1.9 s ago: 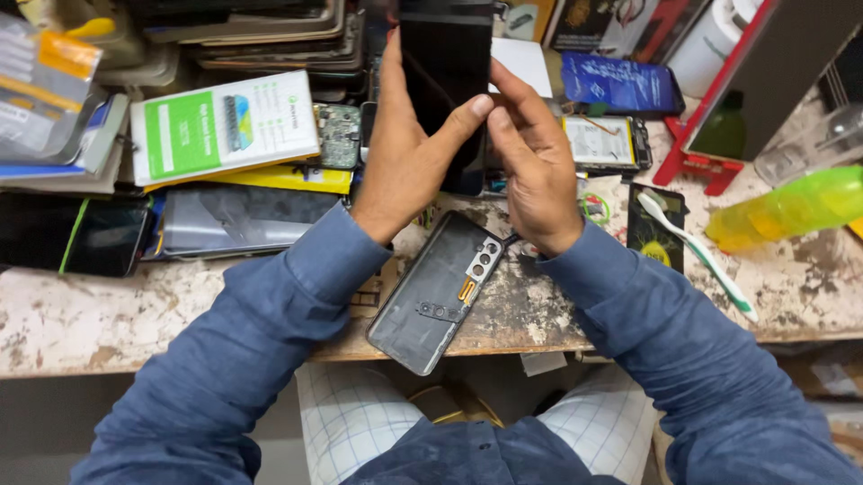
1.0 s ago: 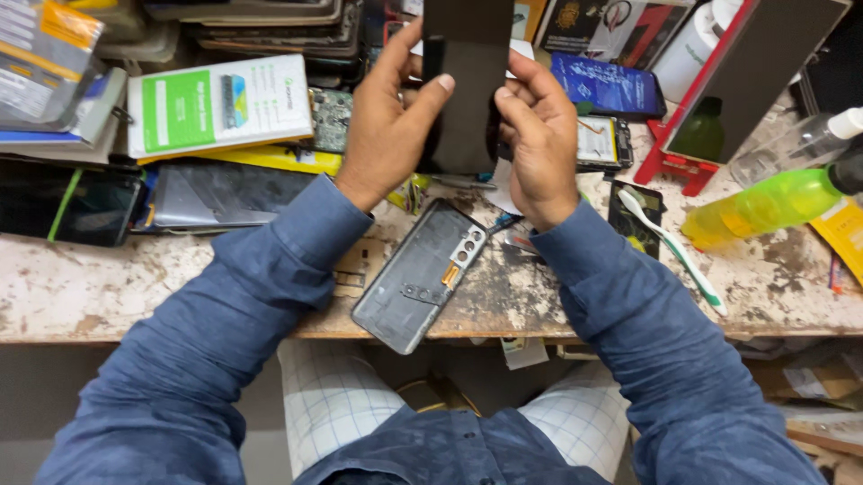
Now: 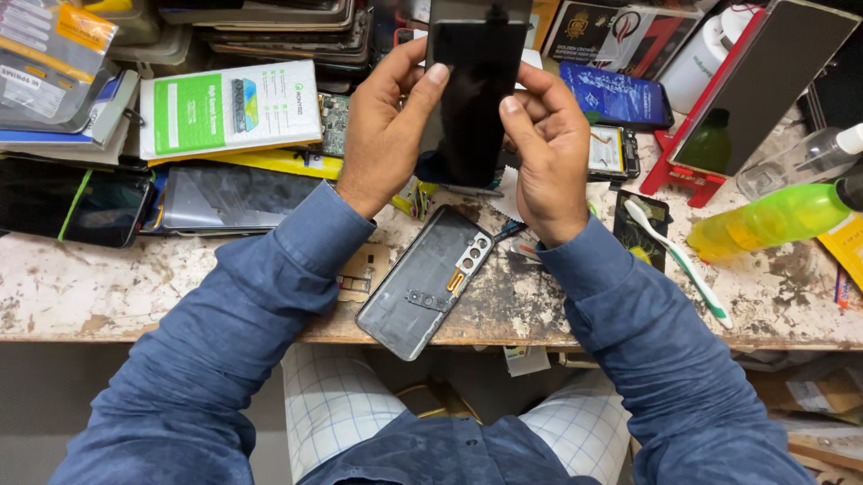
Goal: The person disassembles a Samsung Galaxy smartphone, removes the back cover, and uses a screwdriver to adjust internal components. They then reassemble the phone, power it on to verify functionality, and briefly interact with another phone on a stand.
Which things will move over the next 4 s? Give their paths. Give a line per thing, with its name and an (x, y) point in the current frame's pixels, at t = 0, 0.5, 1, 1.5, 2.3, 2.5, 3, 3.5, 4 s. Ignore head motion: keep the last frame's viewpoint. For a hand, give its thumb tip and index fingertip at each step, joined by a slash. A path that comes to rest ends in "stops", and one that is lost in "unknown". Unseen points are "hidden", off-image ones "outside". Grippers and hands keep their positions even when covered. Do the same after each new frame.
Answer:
black Samsung smartphone with open back: (472, 86) (469, 86) (447, 110) (455, 115) (462, 117) (446, 103) (453, 113) (457, 124) (461, 127)
left hand: (442, 74)/(447, 41) (493, 131)/(439, 26) (452, 117)/(474, 73) (427, 100)/(488, 138) (436, 108)/(495, 150) (415, 94)/(497, 89) (427, 94)/(492, 129) (449, 112)/(494, 167) (456, 116)/(496, 169)
right hand: (510, 102)/(511, 69) (505, 104)/(509, 69) (502, 115)/(493, 94) (483, 129)/(479, 94) (492, 148)/(495, 100) (726, 398)/(647, 408) (441, 168)/(457, 74) (452, 171)/(466, 91) (459, 165)/(467, 94)

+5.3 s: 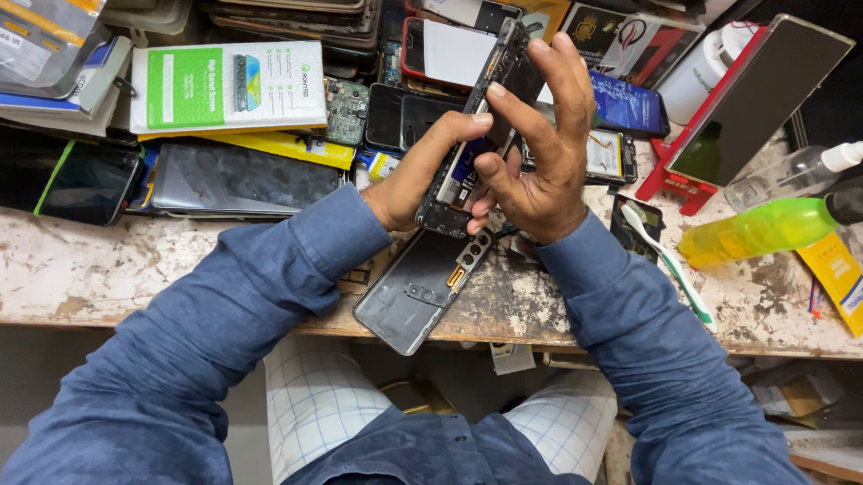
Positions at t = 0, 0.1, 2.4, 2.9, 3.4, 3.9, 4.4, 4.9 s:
black Samsung smartphone with open back: (479, 128) (479, 129) hidden hidden hidden (458, 97) (500, 125) (510, 146)
dark grey phone back cover: (423, 282) (423, 282) (423, 282) (423, 282) (441, 256) (551, 246) (588, 146) (593, 135)
small black camera lens bracket: (427, 294) (427, 294) (442, 277) (364, 238) (364, 238) (364, 238) hidden hidden
right hand: (478, 165)/(491, 95) (478, 164)/(493, 94) (429, 296)/(438, 275) (400, 234)/(400, 216) (431, 358)/(433, 313) (536, 323)/(541, 303) (570, 226)/(597, 190) (594, 195)/(639, 153)

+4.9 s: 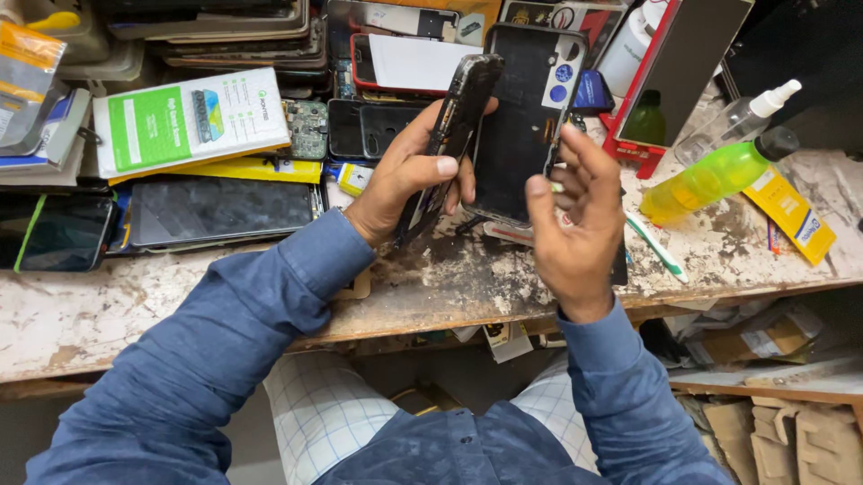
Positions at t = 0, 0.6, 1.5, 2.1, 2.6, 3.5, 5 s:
black Samsung smartphone with open back: (448, 145) (441, 141) (417, 141) (425, 110) (428, 111) (438, 126) (432, 122)
dark grey phone back cover: (526, 124) (516, 116) (462, 85) (450, 104) (453, 105) (454, 112) (449, 123)
left hand: (452, 164)/(489, 102) (442, 152)/(481, 94) (387, 110)/(428, 93) (411, 127)/(432, 84) (422, 134)/(429, 80) (421, 117)/(433, 81) (445, 114)/(420, 82)
right hand: (536, 180)/(568, 134) (523, 130)/(530, 119) (488, 88)/(497, 84) (435, 127)/(445, 123) (440, 134)/(451, 131) (459, 137)/(465, 109) (459, 130)/(447, 94)

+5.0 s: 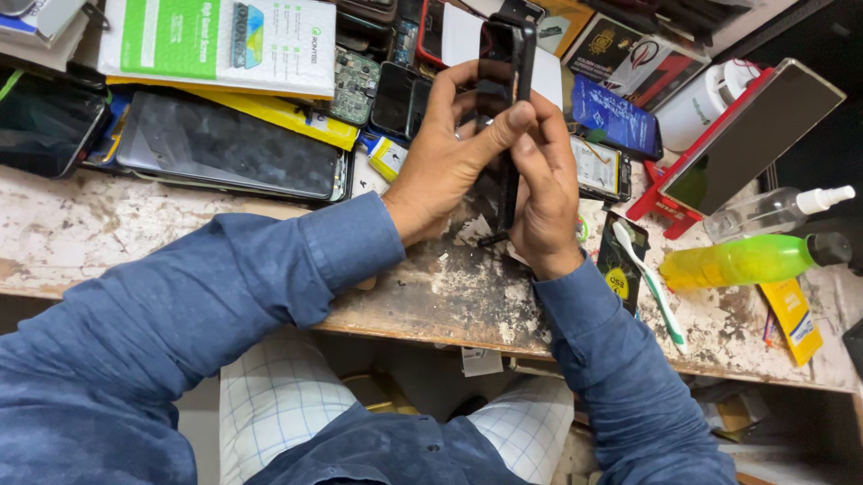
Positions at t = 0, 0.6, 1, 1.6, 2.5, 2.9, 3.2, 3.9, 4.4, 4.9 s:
black Samsung smartphone with open back: (494, 119) (508, 128) (537, 112) (546, 113) (549, 119) (544, 120) (548, 129) (556, 128) stops
dark grey phone back cover: (518, 128) (521, 136) (558, 120) (580, 126) (585, 134) (586, 133) (591, 141) (593, 144) (596, 143) (595, 133)
left hand: (518, 118)/(491, 70) (518, 117)/(497, 71) (542, 156)/(514, 60) (546, 197)/(519, 42) (553, 200)/(525, 46) (555, 202)/(531, 42) (556, 206)/(534, 47) (563, 208)/(545, 48) (563, 209)/(551, 48) (560, 203)/(543, 42)
right hand: (522, 137)/(516, 93) (519, 148)/(520, 90) (553, 136)/(548, 88) (582, 140)/(567, 67) (588, 148)/(569, 74) (585, 145)/(549, 100) (588, 148)/(546, 103) (595, 152)/(562, 86) (600, 153)/(571, 86) (589, 147)/(568, 86)

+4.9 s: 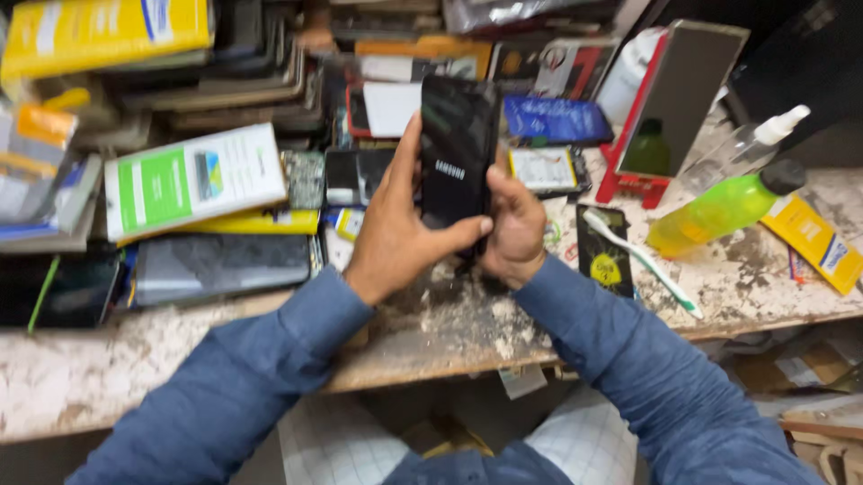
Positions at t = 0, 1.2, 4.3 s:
black Samsung smartphone with open back: (456, 162) (420, 171) hidden
dark grey phone back cover: (492, 159) (439, 144) (399, 310)
left hand: (483, 228)/(412, 107) (435, 235)/(392, 113) unknown
right hand: (494, 172)/(463, 126) (450, 186)/(437, 162) (328, 357)/(304, 344)

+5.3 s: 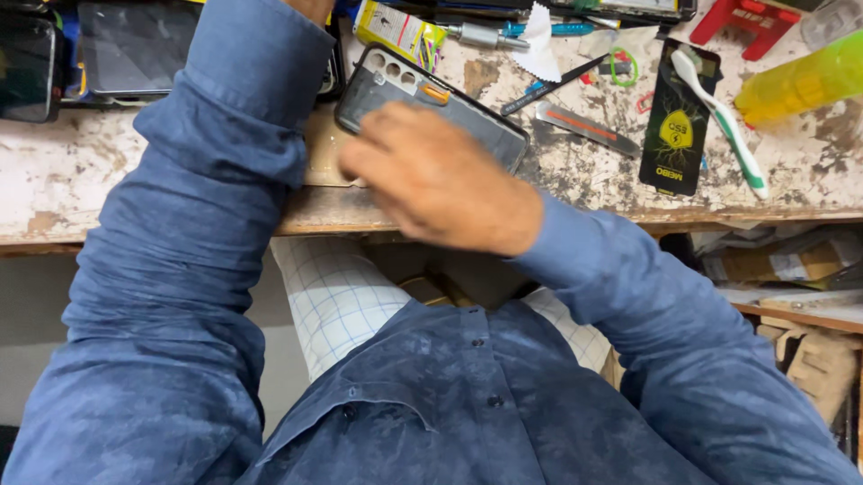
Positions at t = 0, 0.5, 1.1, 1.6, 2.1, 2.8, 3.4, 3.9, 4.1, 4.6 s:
dark grey phone back cover: (438, 119) (438, 119) (438, 119) (438, 119) (438, 119) (481, 140) (467, 134) stops
right hand: (378, 180)/(356, 161) (577, 113)/(608, 63) (645, 76)/outside (718, 84)/outside (637, 138)/outside (505, 205)/(503, 93) outside outside outside outside

